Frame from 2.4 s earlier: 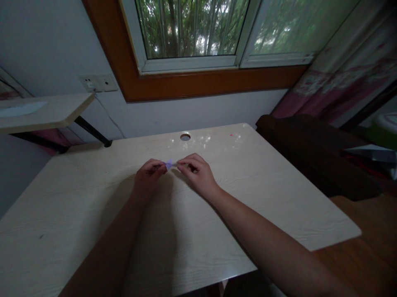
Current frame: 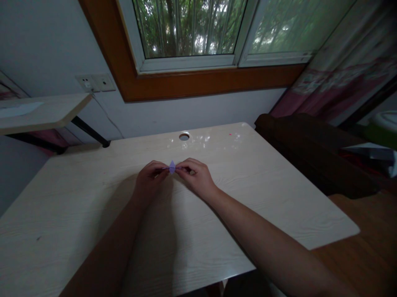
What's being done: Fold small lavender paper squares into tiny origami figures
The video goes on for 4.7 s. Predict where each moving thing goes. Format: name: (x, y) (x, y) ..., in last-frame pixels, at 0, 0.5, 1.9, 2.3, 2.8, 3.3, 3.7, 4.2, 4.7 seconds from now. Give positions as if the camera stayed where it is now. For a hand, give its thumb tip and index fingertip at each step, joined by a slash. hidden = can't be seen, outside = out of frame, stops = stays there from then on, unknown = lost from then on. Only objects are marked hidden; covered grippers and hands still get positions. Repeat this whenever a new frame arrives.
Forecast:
tiny lavender origami crane: (172, 167) (172, 168) (230, 159) stops
left hand: (170, 171)/(169, 170) (168, 170)/(168, 168) (166, 169)/(167, 167) (168, 170)/(171, 164) (177, 206)/(178, 175) (178, 209)/(178, 180) stops
right hand: (176, 171)/(174, 169) (178, 169)/(176, 169) (239, 160)/(237, 158) (228, 172)/(222, 163) (187, 210)/(180, 176) (185, 212)/(179, 180) unknown

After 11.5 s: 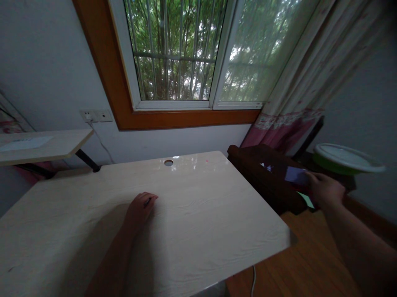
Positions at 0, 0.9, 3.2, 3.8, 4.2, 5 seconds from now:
lavender paper square: hidden (302, 171) hidden hidden hidden (165, 202)

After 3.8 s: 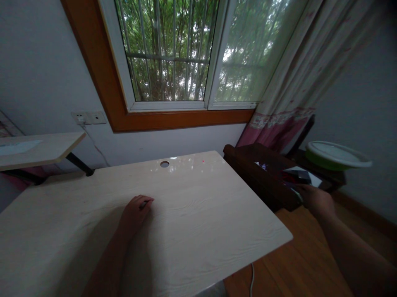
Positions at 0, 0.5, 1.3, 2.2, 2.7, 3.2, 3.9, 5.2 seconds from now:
left hand: (152, 201)/(154, 202) (152, 201)/(155, 201) (153, 204)/(153, 209) (155, 208)/(155, 208) (156, 206)/(158, 200) (153, 201)/(154, 203) (152, 199)/(147, 209) unknown

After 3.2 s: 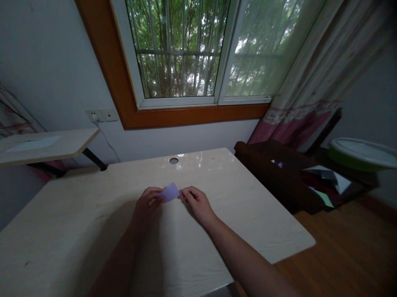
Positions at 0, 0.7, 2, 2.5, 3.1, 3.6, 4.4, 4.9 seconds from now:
lavender paper square: (169, 193) (169, 196) hidden (86, 225) stops
left hand: (163, 197)/(165, 198) (163, 194)/(158, 205) unknown
right hand: (184, 191)/(181, 196) (183, 197)/(182, 199) (180, 200)/(177, 201) (176, 204)/(175, 206) (181, 200)/(177, 198) (211, 162)/(215, 157) (210, 165)/(209, 158) (211, 197)/(208, 188)

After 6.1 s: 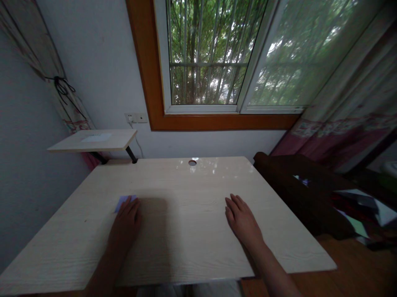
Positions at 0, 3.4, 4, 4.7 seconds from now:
left hand: (140, 211)/(141, 201) (153, 208)/(156, 191) (179, 217)/(181, 195) unknown
right hand: (229, 209)/(226, 199) (227, 202)/(222, 187) (184, 218)/(182, 195) unknown

